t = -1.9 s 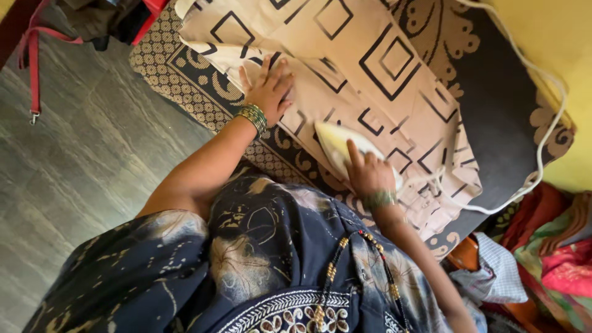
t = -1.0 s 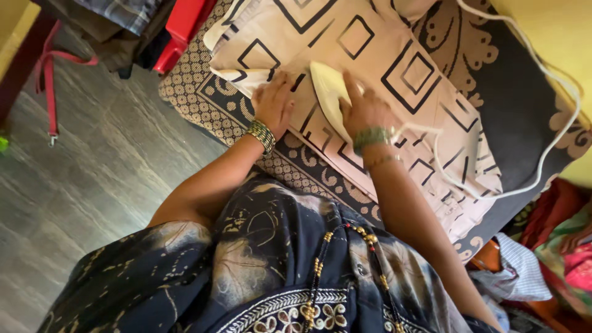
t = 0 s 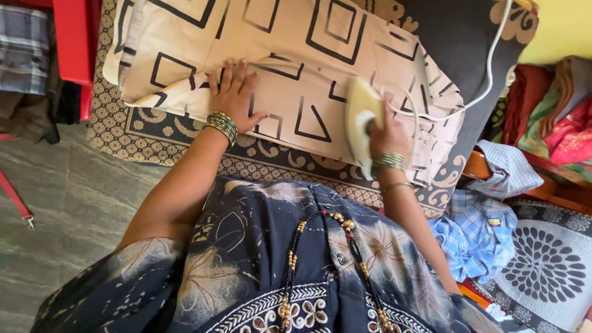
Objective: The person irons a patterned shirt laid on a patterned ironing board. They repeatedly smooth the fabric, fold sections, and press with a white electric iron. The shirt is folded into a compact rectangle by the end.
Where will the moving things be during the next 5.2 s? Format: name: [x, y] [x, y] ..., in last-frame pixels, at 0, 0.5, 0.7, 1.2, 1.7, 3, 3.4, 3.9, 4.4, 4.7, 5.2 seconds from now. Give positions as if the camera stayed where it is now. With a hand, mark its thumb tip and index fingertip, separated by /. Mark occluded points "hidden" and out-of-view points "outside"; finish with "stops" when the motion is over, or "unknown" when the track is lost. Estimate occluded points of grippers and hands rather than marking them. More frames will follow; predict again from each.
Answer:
white electric iron: [365, 122] [328, 121] [357, 134] [374, 116] [466, 95] [513, 13] stops
beige shirt with black square pattern: [296, 79] [284, 77] [292, 83] [294, 75] [307, 65] [314, 61] [315, 82] [315, 95] [312, 94] [306, 97] [298, 102]
left hand: [263, 117]/[255, 75] [267, 109]/[263, 75] [266, 117]/[264, 70] [266, 114]/[263, 63] [275, 109]/[275, 59] outside outside [181, 18]/[183, 25] [182, 83]/[183, 85] [184, 105]/[184, 106] [121, 77]/[112, 80]
right hand: [372, 121]/[386, 97] [330, 129]/[339, 103] [366, 136]/[375, 112] [381, 120]/[389, 93] [474, 88]/[497, 64] [468, 48]/[471, 24] [467, 75]/[468, 72] [442, 140]/[436, 141] [420, 163]/[414, 160] [421, 166]/[415, 161] [422, 169]/[419, 154]

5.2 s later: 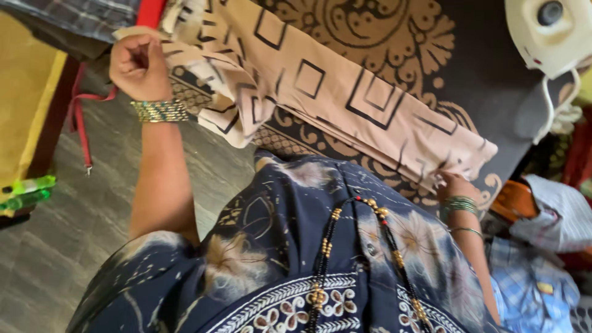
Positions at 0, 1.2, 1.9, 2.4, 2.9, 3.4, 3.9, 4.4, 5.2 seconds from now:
white electric iron: [549, 24] [546, 33] [295, 68] [237, 5] [237, 9] [286, 105] [313, 79] [411, 139] [451, 160]
beige shirt with black square pattern: [319, 93] [327, 85] [314, 96] [291, 83] [297, 91] [300, 83] [290, 89] [302, 88] [308, 83]
left hand: [155, 40]/[146, 41] [222, 29]/[210, 26] [220, 52]/[212, 51] [227, 55]/[221, 55] [226, 55]/[218, 49] [221, 55]/[216, 51] [241, 77]/[235, 44] [244, 73]/[232, 33] [251, 73]/[236, 28]
right hand: [440, 186]/[440, 171] [547, 26]/[580, 7] [312, 74]/[302, 42] [254, 7]/outside [261, 11]/outside [307, 120]/[294, 106] [330, 89]/[321, 61] [421, 134]/[437, 115] [458, 159]/[479, 141]

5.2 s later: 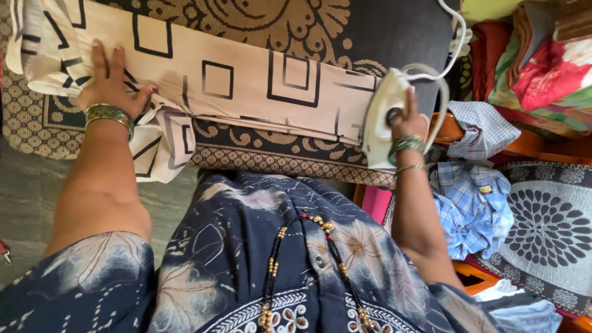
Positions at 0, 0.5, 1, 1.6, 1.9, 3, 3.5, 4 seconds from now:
white electric iron: [388, 118] [354, 105] [285, 109] [204, 94] [241, 12] outside stops
beige shirt with black square pattern: [222, 81] [222, 87] [219, 88] [208, 90] [216, 88] [162, 85] [160, 82] [209, 77]
left hand: [154, 89]/[115, 43] [151, 93]/[109, 48] [146, 93]/[108, 53] [149, 94]/[114, 64] [153, 97]/[121, 68] [32, 58]/[5, 41] [86, 82]/[82, 73] [162, 108]/[151, 97]
right hand: [398, 112]/[412, 88] [362, 102]/[367, 75] [309, 98]/[309, 71] [257, 95]/[248, 72] [278, 11]/outside [149, 122]/[108, 50] [249, 6]/outside [356, 83]/[357, 74]

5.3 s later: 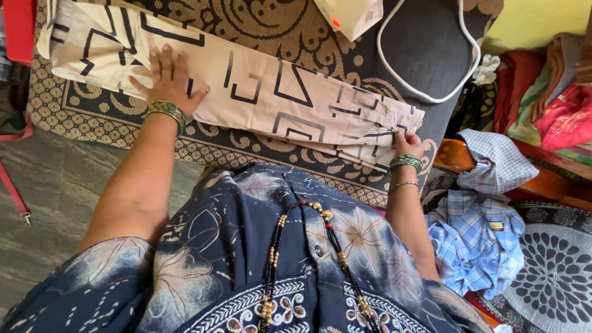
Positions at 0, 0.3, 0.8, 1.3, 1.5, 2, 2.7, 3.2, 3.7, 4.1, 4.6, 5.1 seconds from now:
white electric iron: [350, 11] [350, 11] outside [273, 81] [241, 69] [249, 66] [263, 121] [243, 147] [248, 131] [349, 148] [313, 136] [324, 129]
beige shirt with black square pattern: [240, 88] [241, 84] [254, 94] [256, 89] [258, 93] [260, 87] [250, 100] [243, 114] [225, 120] [224, 117] [220, 115] [237, 107]
left hand: [207, 92]/[181, 52] [204, 82]/[181, 46] [226, 92]/[188, 44] [219, 88]/[184, 41] [220, 90]/[176, 38] [190, 67]/[172, 41] [182, 68]/[185, 54] [197, 87]/[204, 75] [201, 106]/[193, 74] [202, 112]/[196, 77] [214, 113]/[205, 77] [218, 100]/[213, 69]
right hand: [398, 128]/[401, 131] [405, 105]/[429, 91] outside [282, 80]/[281, 52] [248, 76]/[239, 46] [252, 72]/[244, 45] [263, 129]/[249, 106] [244, 165]/[226, 145] [252, 143]/[252, 115] [355, 140]/[374, 122] [319, 136]/[332, 114] [332, 133]/[339, 104]

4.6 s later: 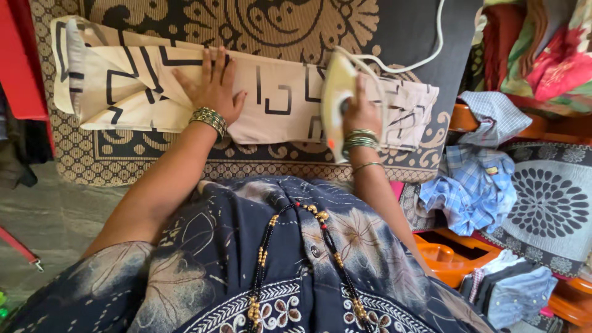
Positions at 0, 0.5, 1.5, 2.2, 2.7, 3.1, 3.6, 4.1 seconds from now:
white electric iron: [342, 104] [352, 96] [379, 10] outside stops
beige shirt with black square pattern: [250, 94] [263, 86] [256, 85] [260, 84] [250, 87] [331, 91] [252, 80] [255, 74]
left hand: [244, 94]/[231, 59] [245, 81]/[236, 51] [250, 76]/[246, 49] [247, 71]/[243, 45] [272, 97]/[269, 71] [308, 111]/[314, 89] [231, 54]/[260, 56] [213, 73]/[194, 54]
right hand: [349, 101]/[360, 76] [360, 97]/[364, 67] outside [415, 109]/[441, 112] [418, 96]/[424, 96] [508, 91]/[513, 79] [309, 50]/[313, 32] [340, 82]/[347, 67]

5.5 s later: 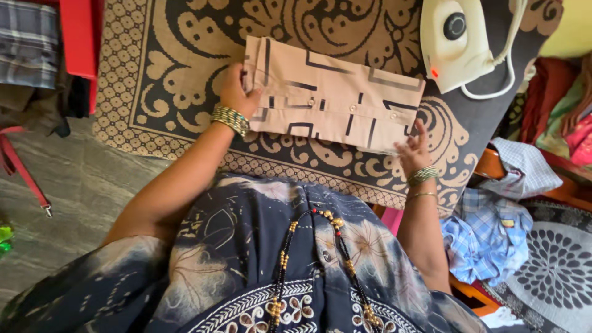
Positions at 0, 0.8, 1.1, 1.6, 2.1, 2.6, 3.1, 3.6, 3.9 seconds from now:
left hand: [261, 88]/[244, 64] [263, 98]/[244, 75] [262, 94]/[248, 78] [266, 97]/[255, 93] [267, 78]/[257, 78] [267, 74]/[259, 71] [269, 66]/[261, 66] [275, 64]/[264, 61] [275, 61]/[267, 59]
right hand: [398, 144]/[416, 122] [392, 143]/[410, 139] [403, 142]/[391, 141] [403, 135]/[394, 137] [381, 132]/[383, 128] [378, 136]/[378, 132] [378, 139]/[376, 136] [464, 95]/[469, 100] [471, 39]/[505, 18]

